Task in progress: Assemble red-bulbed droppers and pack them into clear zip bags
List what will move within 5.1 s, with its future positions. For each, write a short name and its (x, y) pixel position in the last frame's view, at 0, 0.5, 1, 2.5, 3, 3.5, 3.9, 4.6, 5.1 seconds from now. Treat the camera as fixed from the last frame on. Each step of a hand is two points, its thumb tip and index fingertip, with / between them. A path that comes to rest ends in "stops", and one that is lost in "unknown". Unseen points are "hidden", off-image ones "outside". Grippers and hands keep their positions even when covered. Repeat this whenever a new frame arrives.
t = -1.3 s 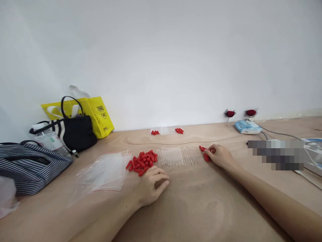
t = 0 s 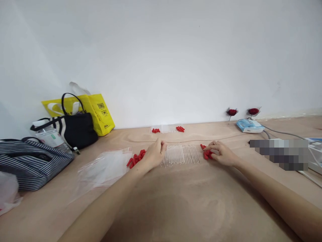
red rubber bulb: (207, 154) (209, 153) hidden (181, 170) (184, 174) (184, 174) (184, 173) (185, 172) (184, 162)
clear glass dropper tube: (165, 152) (170, 166) (171, 167) (176, 170) (176, 173) (176, 173) (176, 173) (176, 172) (175, 166)
left hand: (165, 145)/(165, 149) (167, 171)/(171, 170) (167, 171)/(172, 170) (171, 172)/(176, 171) (171, 174)/(178, 174) (173, 173)/(179, 173) (174, 173)/(176, 174) (174, 173)/(176, 174) (171, 169)/(176, 167)
right hand: (211, 154)/(204, 152) (207, 154)/(205, 157) (190, 158)/(192, 160) (178, 172)/(178, 175) (178, 177)/(180, 177) (177, 175)/(180, 176) (180, 176)/(182, 176) (180, 175)/(182, 175) (180, 166)/(182, 160)

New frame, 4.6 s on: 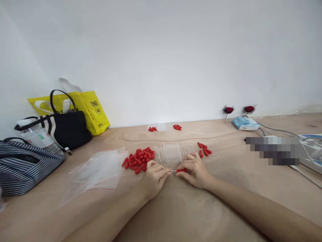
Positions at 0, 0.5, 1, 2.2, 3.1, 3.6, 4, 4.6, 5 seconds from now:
red rubber bulb: (182, 171) (181, 161) (190, 135) (192, 143) stops
clear glass dropper tube: (173, 171) (172, 165) (192, 147) (196, 153) stops
red rubber bulb: hidden hidden hidden hidden (200, 142) (204, 146) (201, 152) (183, 169) (183, 170)
left hand: (170, 172)/(173, 173) (168, 168)/(172, 166) (164, 166)/(167, 160) (166, 141)/(163, 144) (166, 141)/(162, 143) (167, 146)/(161, 147) (164, 140)/(161, 143) (169, 173)/(172, 173) (171, 174)/(173, 174)
right hand: (177, 174)/(179, 174) (177, 165)/(179, 159) (187, 143)/(186, 142) (202, 142)/(204, 145) (200, 141)/(200, 145) (200, 144)/(199, 148) (196, 152)/(196, 155) (182, 171)/(178, 171) (181, 174)/(177, 173)

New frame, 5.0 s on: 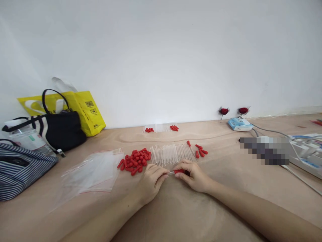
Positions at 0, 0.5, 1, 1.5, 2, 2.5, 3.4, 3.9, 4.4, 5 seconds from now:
red rubber bulb: (179, 171) (178, 174) (177, 173) (179, 173) (180, 175) (179, 165) (190, 141) (190, 144) stops
clear glass dropper tube: (171, 173) (171, 175) (170, 174) (169, 174) (169, 175) (170, 170) (194, 152) (195, 154) (195, 154) hidden
red rubber bulb: hidden hidden hidden hidden hidden hidden hidden (198, 145) (198, 146) (183, 157)
left hand: (167, 175)/(169, 176) (168, 176)/(169, 181) (167, 175)/(170, 176) (165, 175)/(167, 178) (165, 175)/(167, 178) (165, 174)/(168, 175) (164, 175)/(166, 173) (155, 146)/(153, 147) unknown
right hand: (176, 175)/(172, 174) (175, 177)/(174, 179) (173, 176)/(172, 178) (175, 176)/(174, 177) (175, 178)/(174, 178) (175, 174)/(175, 165) (190, 144)/(192, 139) (199, 142)/(202, 146) (196, 147)/(200, 150) (183, 158)/(180, 157)

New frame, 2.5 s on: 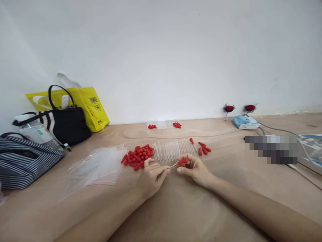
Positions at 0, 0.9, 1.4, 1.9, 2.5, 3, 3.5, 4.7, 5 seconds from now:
red rubber bulb: (183, 161) (193, 138) (194, 141) stops
clear glass dropper tube: (173, 166) (197, 149) (198, 151) (198, 151) hidden hidden hidden hidden hidden
red rubber bulb: hidden hidden (201, 143) (201, 144) (186, 154) (178, 167) (179, 169) (182, 168) (182, 168)
clear glass dropper tube: hidden hidden hidden hidden (165, 160) (170, 167) (173, 169) stops
left hand: (168, 170)/(171, 171) (167, 171)/(169, 169) (158, 142)/(156, 143) unknown
right hand: (178, 170)/(178, 162) (193, 142)/(195, 137) (202, 140)/(206, 143) (199, 144)/(203, 147) (186, 155)/(183, 154) (178, 171)/(176, 169) (176, 172)/(177, 172) (178, 171)/(176, 170) (179, 172)/(178, 171)

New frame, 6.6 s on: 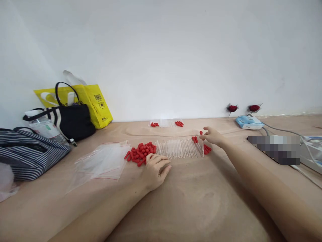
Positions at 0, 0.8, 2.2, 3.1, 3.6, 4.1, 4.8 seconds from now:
red rubber bulb: (201, 133) (195, 137) stops
red rubber bulb: hidden (208, 148) (210, 143) (183, 163) (183, 164) (184, 166) (184, 167)
left hand: (169, 166)/(172, 164) (158, 144)/(156, 144) unknown
right hand: (200, 137)/(203, 128) (205, 145)/(211, 149) (207, 141)/(211, 146) (182, 166)/(178, 164) (181, 167)/(179, 167) (180, 169)/(179, 169) (179, 170)/(178, 171)

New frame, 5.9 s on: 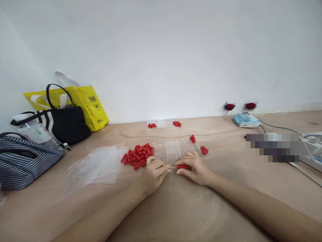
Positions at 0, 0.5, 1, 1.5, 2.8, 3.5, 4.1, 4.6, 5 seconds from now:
red rubber bulb: (183, 167) (183, 162) (204, 129) (197, 138) stops
clear glass dropper tube: (173, 168) (172, 165) (206, 143) (200, 148) hidden (202, 150) stops
red rubber bulb: (203, 151) (203, 151) (203, 151) (203, 151) (194, 148) (178, 163) (178, 167) (179, 170) (182, 171)
clear glass dropper tube: hidden hidden hidden hidden (168, 149) (170, 165) (171, 167) (172, 169) (173, 170)
left hand: (169, 169)/(171, 170) (169, 168)/(171, 169) (166, 164)/(168, 159) (166, 165)/(169, 165) (167, 147)/(164, 148) (164, 165)/(167, 167) (165, 167)/(169, 168) (166, 169)/(171, 171) (168, 170)/(172, 172)
right hand: (177, 172)/(176, 169) (177, 168)/(177, 164) (201, 134)/(200, 129) (195, 141)/(197, 135) (195, 151)/(191, 147) (178, 167)/(173, 163) (175, 171)/(174, 170) (175, 173)/(176, 174) (176, 174)/(179, 175)

